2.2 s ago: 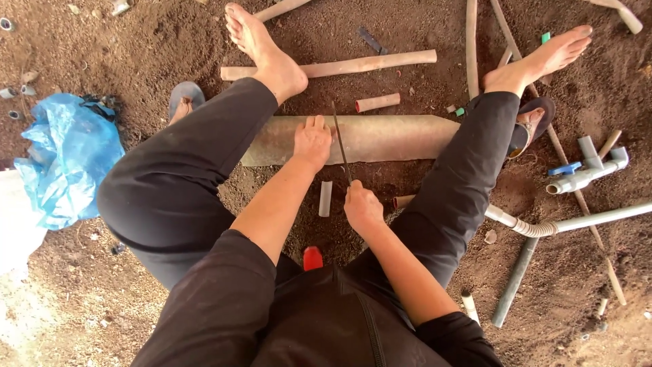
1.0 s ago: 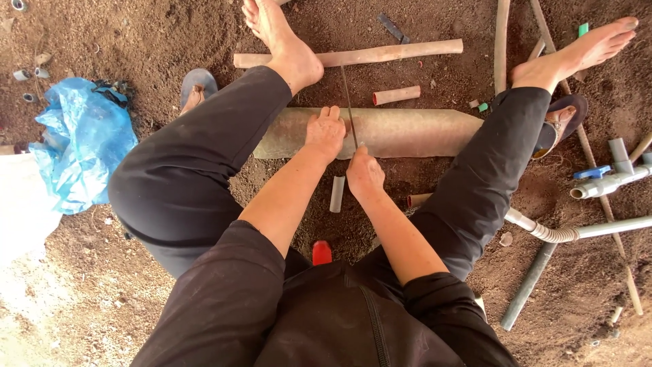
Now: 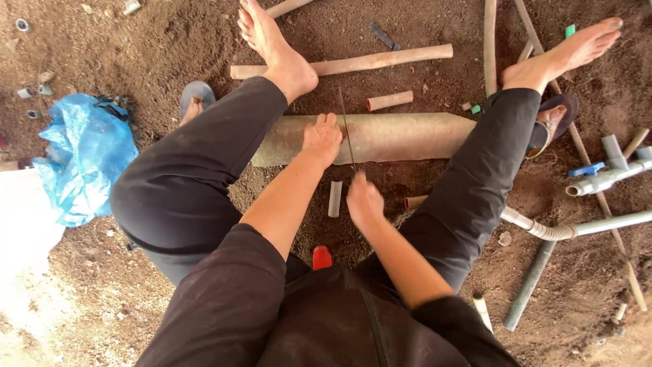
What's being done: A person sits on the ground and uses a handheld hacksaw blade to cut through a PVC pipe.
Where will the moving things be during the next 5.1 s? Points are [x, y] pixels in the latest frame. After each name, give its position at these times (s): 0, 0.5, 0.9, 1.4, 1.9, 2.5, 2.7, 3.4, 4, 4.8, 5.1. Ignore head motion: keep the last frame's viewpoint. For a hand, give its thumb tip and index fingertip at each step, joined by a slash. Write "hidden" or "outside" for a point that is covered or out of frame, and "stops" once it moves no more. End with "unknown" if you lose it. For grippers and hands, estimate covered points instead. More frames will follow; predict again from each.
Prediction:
hacksaw blade: [348, 138] [345, 125] [357, 174] [343, 120] [372, 174] [350, 154] [352, 158] [345, 131] [351, 145] [342, 108] [354, 163]
left hand: [332, 137]/[333, 139] [332, 136]/[333, 138] [332, 136]/[334, 138] [330, 138]/[328, 138] [279, 93]/[257, 8] [327, 117]/[316, 104] [338, 140]/[329, 133] [334, 135]/[331, 134] [333, 134]/[332, 134] [331, 130]/[331, 130] [333, 129]/[332, 126]
right hand: [357, 188]/[358, 186] [353, 169]/[356, 164] [366, 217]/[368, 212] [354, 165]/[355, 165] [372, 222]/[377, 224] [363, 195]/[363, 200] [364, 198]/[364, 204] [358, 175]/[360, 176] [364, 198]/[367, 187] [353, 157]/[356, 145] [362, 206]/[366, 196]

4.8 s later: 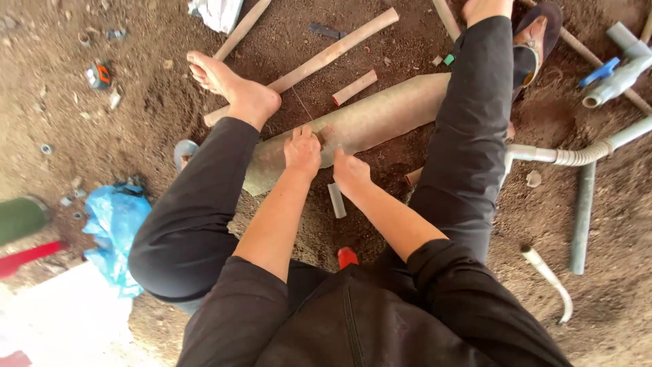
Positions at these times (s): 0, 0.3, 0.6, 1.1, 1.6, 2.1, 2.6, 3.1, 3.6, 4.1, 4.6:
hacksaw blade: [316, 123] [343, 171] [353, 157] [362, 158] [384, 173] [401, 171] [415, 157] [393, 139] [421, 141] [407, 151] [350, 166]
short pinkish PVC pipe piece: [322, 137] [322, 139] [318, 136] [314, 163] [336, 187] [352, 200] [360, 191] [372, 199] [387, 209] [350, 196] [301, 152]
left hand: [311, 147]/[312, 146] [313, 145]/[312, 142] [315, 148]/[307, 147] [319, 163]/[307, 174] [339, 198]/[327, 200] [353, 213]/[341, 213] [367, 206]/[357, 204] [377, 215]/[368, 211] [391, 218]/[382, 215] [354, 207]/[344, 204] [309, 161]/[302, 155]
right hand: [340, 165]/[341, 153] [363, 209]/[365, 198] [366, 195]/[367, 200] [375, 198]/[376, 207] [390, 205]/[384, 206] [396, 206]/[390, 208] [401, 196]/[394, 199] [384, 189]/[383, 191] [403, 194]/[400, 196] [398, 197]/[393, 202] [367, 207]/[361, 209]

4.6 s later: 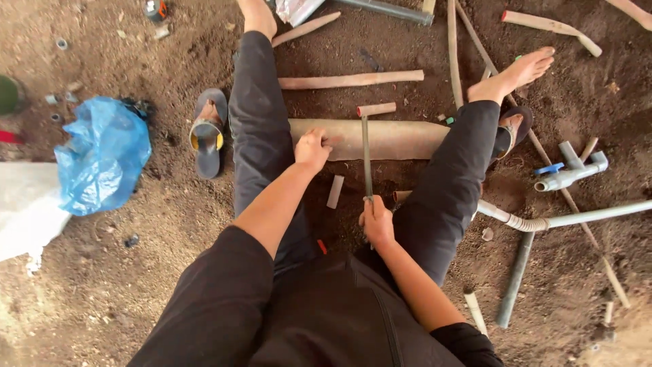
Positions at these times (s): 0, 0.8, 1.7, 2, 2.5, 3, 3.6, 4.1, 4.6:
hacksaw blade: [367, 163] [341, 157] [342, 184] [339, 178] [336, 165] [334, 172] [334, 169] [336, 170] [338, 182]
short pinkish PVC pipe piece: [326, 142] [324, 137] [326, 157] [319, 160] [318, 150] stops
left hand: [330, 151]/[326, 145] [326, 141]/[320, 137] [323, 162]/[319, 161] [321, 160]/[316, 163] [319, 154]/[311, 157] [318, 156]/[314, 153] [314, 154]/[313, 155] [317, 155]/[311, 156] [317, 157]/[316, 152]
right hand: [370, 203]/[364, 204] [354, 192]/[352, 195] [357, 217]/[363, 223] [352, 211]/[359, 216] [351, 202]/[354, 209] [348, 205]/[352, 214] [346, 205]/[350, 212] [350, 210]/[354, 208] [351, 220]/[355, 216]

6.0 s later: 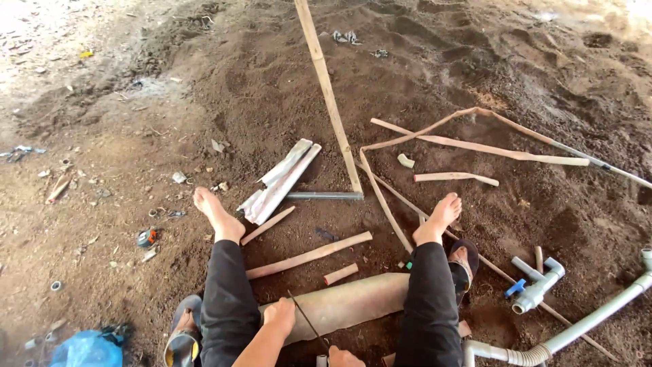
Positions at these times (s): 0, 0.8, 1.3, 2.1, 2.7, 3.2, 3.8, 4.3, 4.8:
hacksaw blade: [310, 324] [299, 324] [316, 315] [309, 309] [321, 331] [321, 335] [319, 335] [314, 344] [305, 313]
short pinkish PVC pipe piece: [292, 308] [288, 319] [296, 298] [297, 305] [298, 317] stops
left hand: [286, 307]/[287, 311] [284, 323]/[285, 324] [290, 297]/[290, 302] [291, 313]/[292, 318] [299, 315]/[292, 320] [302, 326]/[297, 321] stops
right hand: [455, 192]/[460, 197] [449, 207]/[454, 204] [337, 348]/[343, 346] [328, 345]/[331, 348] outside outside outside outside [326, 353]/[329, 354]

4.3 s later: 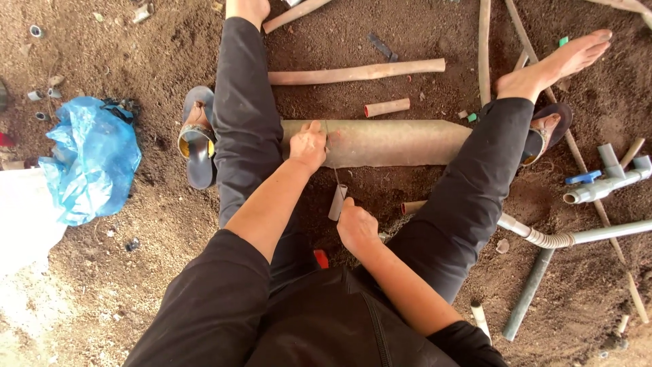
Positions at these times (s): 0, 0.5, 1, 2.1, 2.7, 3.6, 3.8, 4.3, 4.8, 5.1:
hacksaw blade: [335, 170] [329, 136] [397, 180] [416, 193] [351, 175] [340, 161] [335, 147] [333, 144] [355, 166] [342, 165]
left hand: [326, 149]/[319, 144] [325, 147]/[320, 141] [321, 147]/[312, 132] [322, 152]/[322, 144] [329, 158]/[320, 149] stops
right hand: [348, 214]/[349, 210] [345, 179]/[347, 179] [391, 215]/[384, 217] [413, 217]/[406, 213] [363, 217]/[361, 217] [355, 199]/[356, 205] [349, 189]/[351, 193] [350, 187]/[349, 187] [365, 218]/[369, 227] [355, 206]/[358, 211]

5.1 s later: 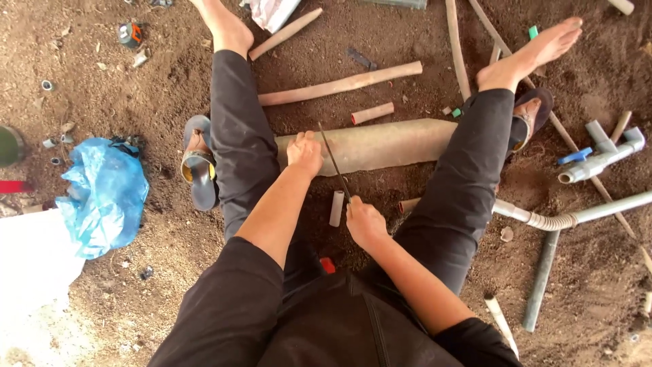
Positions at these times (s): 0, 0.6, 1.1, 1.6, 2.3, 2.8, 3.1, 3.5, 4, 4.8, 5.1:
hacksaw blade: [335, 165] [335, 169] [344, 182] [344, 176] [327, 148] [367, 193] [346, 163] [343, 165] [342, 164] [333, 142] [350, 171]
right hand: [352, 203]/[355, 209] [354, 205]/[356, 209] [364, 222]/[365, 223] [364, 216]/[365, 211] [349, 186]/[352, 189] [381, 233]/[389, 241] [362, 203]/[367, 209] [361, 201]/[364, 210] [359, 200]/[362, 207] [350, 185]/[353, 186] [367, 207]/[372, 212]

